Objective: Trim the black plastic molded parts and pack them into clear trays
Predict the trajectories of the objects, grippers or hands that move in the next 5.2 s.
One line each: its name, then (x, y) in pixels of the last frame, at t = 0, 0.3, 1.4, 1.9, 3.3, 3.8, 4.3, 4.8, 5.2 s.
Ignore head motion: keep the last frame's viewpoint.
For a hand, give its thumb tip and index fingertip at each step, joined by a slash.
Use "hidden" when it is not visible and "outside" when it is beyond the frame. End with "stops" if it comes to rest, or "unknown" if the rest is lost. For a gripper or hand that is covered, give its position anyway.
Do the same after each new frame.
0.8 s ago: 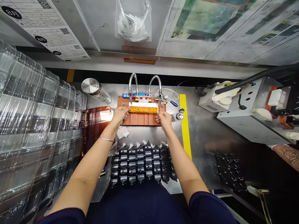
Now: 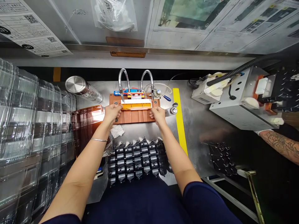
amber film strip: hidden hidden hidden hidden hidden hidden hidden (84, 164) (113, 157)
black plastic molded part: hidden hidden (137, 110) (138, 107) (122, 176) hidden hidden hidden hidden
left hand: (122, 105)/(119, 108) (122, 107)/(120, 108) (130, 118)/(135, 115) (131, 116)/(136, 111) (94, 216)/outside unknown
right hand: (150, 108)/(152, 110) (161, 117)/(162, 120) (141, 120)/(138, 114) (168, 97)/(165, 96) outside/(98, 216) (93, 170)/(87, 156) (92, 161)/(90, 155) (82, 182)/(85, 175) (91, 190)/(92, 192)

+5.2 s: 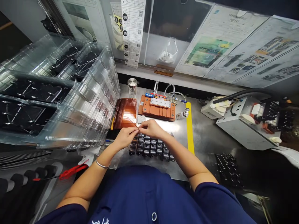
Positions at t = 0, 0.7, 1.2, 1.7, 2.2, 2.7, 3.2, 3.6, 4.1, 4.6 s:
amber film strip: (149, 121) (170, 125) (174, 115) (175, 113) (164, 103) (162, 101) stops
black plastic molded part: hidden hidden hidden hidden hidden hidden hidden hidden (174, 142) (177, 121)
left hand: (138, 131)/(140, 133) (121, 117)/(117, 113) (183, 102)/(185, 103) (182, 106)/(187, 108) (155, 103)/(152, 106) (152, 102)/(151, 102) (152, 102)/(151, 102) (152, 102)/(151, 102) (150, 102)/(149, 103) (150, 106)/(150, 106)
right hand: (139, 129)/(138, 131) (177, 124)/(174, 125) (178, 123)/(174, 124) (176, 117)/(174, 118) (171, 108)/(171, 109) (170, 109)/(171, 109) (170, 108)/(171, 108) (170, 108)/(171, 109) (174, 125)/(176, 126) (177, 128)/(178, 123)

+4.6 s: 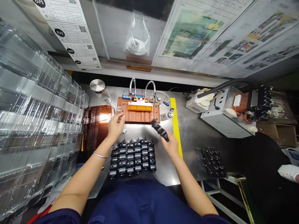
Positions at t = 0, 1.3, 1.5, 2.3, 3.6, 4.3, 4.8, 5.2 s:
black plastic molded part: (160, 130) (141, 109) (141, 117) (80, 170) (122, 168) outside hidden hidden
left hand: (125, 117)/(125, 116) (132, 109)/(128, 104) (133, 119)/(127, 113) (80, 177)/(72, 177) (114, 173)/(110, 169) outside unknown
right hand: (161, 137)/(162, 130) (156, 108)/(156, 103) (150, 122)/(153, 111) (122, 136)/(120, 130) (134, 165)/(134, 151) (132, 134)/(136, 127) (129, 136)/(131, 129) outside

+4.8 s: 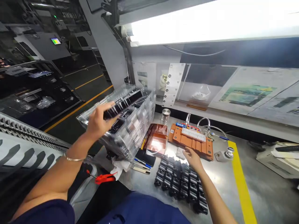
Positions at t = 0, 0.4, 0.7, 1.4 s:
black plastic molded part: (122, 105) (118, 91) (99, 93) hidden
clear tray of black parts: (119, 109) (119, 109) (109, 108) (98, 104)
left hand: (117, 115)/(112, 104) (115, 96)/(118, 94) (97, 119)/(96, 111) (85, 140)/(87, 133)
right hand: (182, 150)/(183, 147) (138, 139)/(136, 135) (107, 138)/(104, 133) (95, 121)/(87, 122)

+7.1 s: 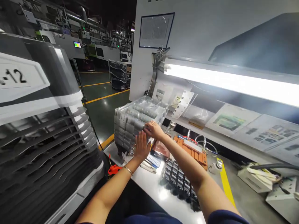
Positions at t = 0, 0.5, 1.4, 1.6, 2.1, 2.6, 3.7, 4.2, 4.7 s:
empty clear plastic tray: (143, 111) (142, 110) (129, 97) (130, 89) (138, 107) (141, 108) (153, 109) (159, 112) (159, 112)
left hand: (148, 143)/(145, 136) (151, 143)/(149, 138) (150, 145)/(149, 138) (149, 144)/(150, 137) (139, 127)/(138, 118) (150, 121)/(148, 118) (159, 127)/(154, 121) (169, 142)/(162, 138) (176, 149)/(175, 149)
right hand: (144, 129)/(143, 126) (147, 123)/(145, 124) (148, 73)/(142, 80) (153, 73)/(147, 77) (149, 124)/(147, 122) (152, 161)/(154, 158) (161, 160)/(161, 151) (169, 152)/(166, 151) (178, 158)/(177, 154)

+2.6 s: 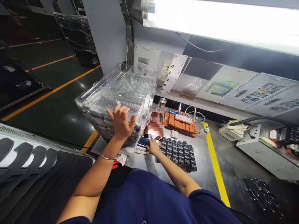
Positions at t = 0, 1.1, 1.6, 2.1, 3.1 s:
amber film strip: hidden hidden hidden (173, 129) (268, 210)
empty clear plastic tray: (119, 95) (135, 94) (145, 95) (145, 95) hidden
left hand: (134, 115)/(131, 110) (149, 120)/(141, 113) (163, 131)/(155, 127) (171, 131)/(169, 131) (240, 199)/(231, 196)
right hand: (147, 146)/(148, 142) (157, 143)/(155, 133) (163, 133)/(160, 132) (173, 141)/(172, 136) (286, 223)/outside

